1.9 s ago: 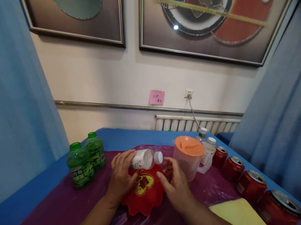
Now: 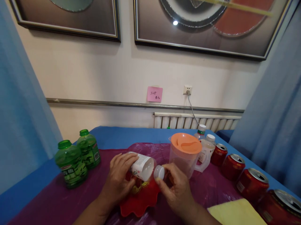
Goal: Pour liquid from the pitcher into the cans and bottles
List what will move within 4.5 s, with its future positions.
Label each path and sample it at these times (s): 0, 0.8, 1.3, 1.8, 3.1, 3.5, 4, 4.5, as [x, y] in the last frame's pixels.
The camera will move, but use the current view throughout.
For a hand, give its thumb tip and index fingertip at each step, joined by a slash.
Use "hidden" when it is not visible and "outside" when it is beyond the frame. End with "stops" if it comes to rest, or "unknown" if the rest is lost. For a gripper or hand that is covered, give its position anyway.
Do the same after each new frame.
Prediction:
clear bottle with white fruit label: [141, 166] [141, 166] [142, 166] [142, 167] [137, 161] [137, 161] [138, 165] [139, 167]
white bottle cap: [159, 173] [158, 171] [161, 172] [161, 172] [172, 213] stops
left hand: [133, 173]/[138, 159] [134, 174]/[139, 158] [132, 173]/[139, 158] [133, 174]/[139, 159] [137, 170]/[135, 156] [136, 170]/[132, 155] [138, 175]/[136, 159] [138, 178]/[137, 161]
right hand: [159, 179]/[159, 174] [160, 182]/[157, 164] [162, 180]/[159, 166] [161, 181]/[160, 165] outside/[173, 211] [207, 167]/[210, 158] [200, 147]/[202, 157] [193, 126]/[202, 137]

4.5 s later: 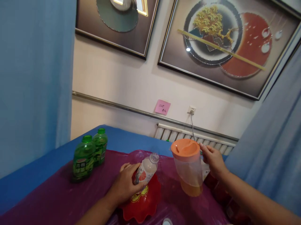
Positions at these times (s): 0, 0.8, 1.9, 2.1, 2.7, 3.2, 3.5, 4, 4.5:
clear pitcher with orange lid: [188, 167] [184, 159] stops
left hand: [144, 182]/[144, 165] [143, 186]/[144, 171] [143, 188]/[144, 175] [143, 189]/[144, 176] [143, 190]/[144, 177] stops
right hand: [200, 144]/[205, 155] [185, 134]/[197, 142] [181, 136]/[194, 141] stops

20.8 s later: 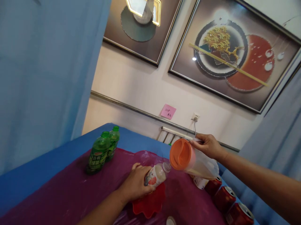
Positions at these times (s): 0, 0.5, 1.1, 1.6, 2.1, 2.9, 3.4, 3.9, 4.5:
clear bottle with white fruit label: [155, 176] [155, 176] [155, 176] [155, 176] [153, 170] [155, 167] [155, 169] [156, 174] [158, 181]
white bottle cap: [171, 221] [171, 221] [171, 221] [171, 221] [171, 221] [175, 221] [174, 205] [173, 159] [170, 160]
clear pitcher with orange lid: [193, 160] [194, 161] [192, 161] [191, 164] [186, 171] [194, 171] stops
left hand: [153, 190]/[154, 177] [153, 190]/[154, 177] [153, 191]/[154, 176] [153, 188]/[153, 177] [154, 179]/[154, 164] [156, 174]/[154, 163] [156, 176]/[155, 164] [157, 183]/[157, 166] [159, 191]/[161, 173]
right hand: [190, 141]/[202, 147] [189, 142]/[202, 147] [190, 143]/[202, 148] [195, 143]/[205, 151] [202, 161]/[202, 173] outside/[178, 208] [172, 211]/[167, 192] [174, 160]/[174, 159] [172, 161]/[169, 157]

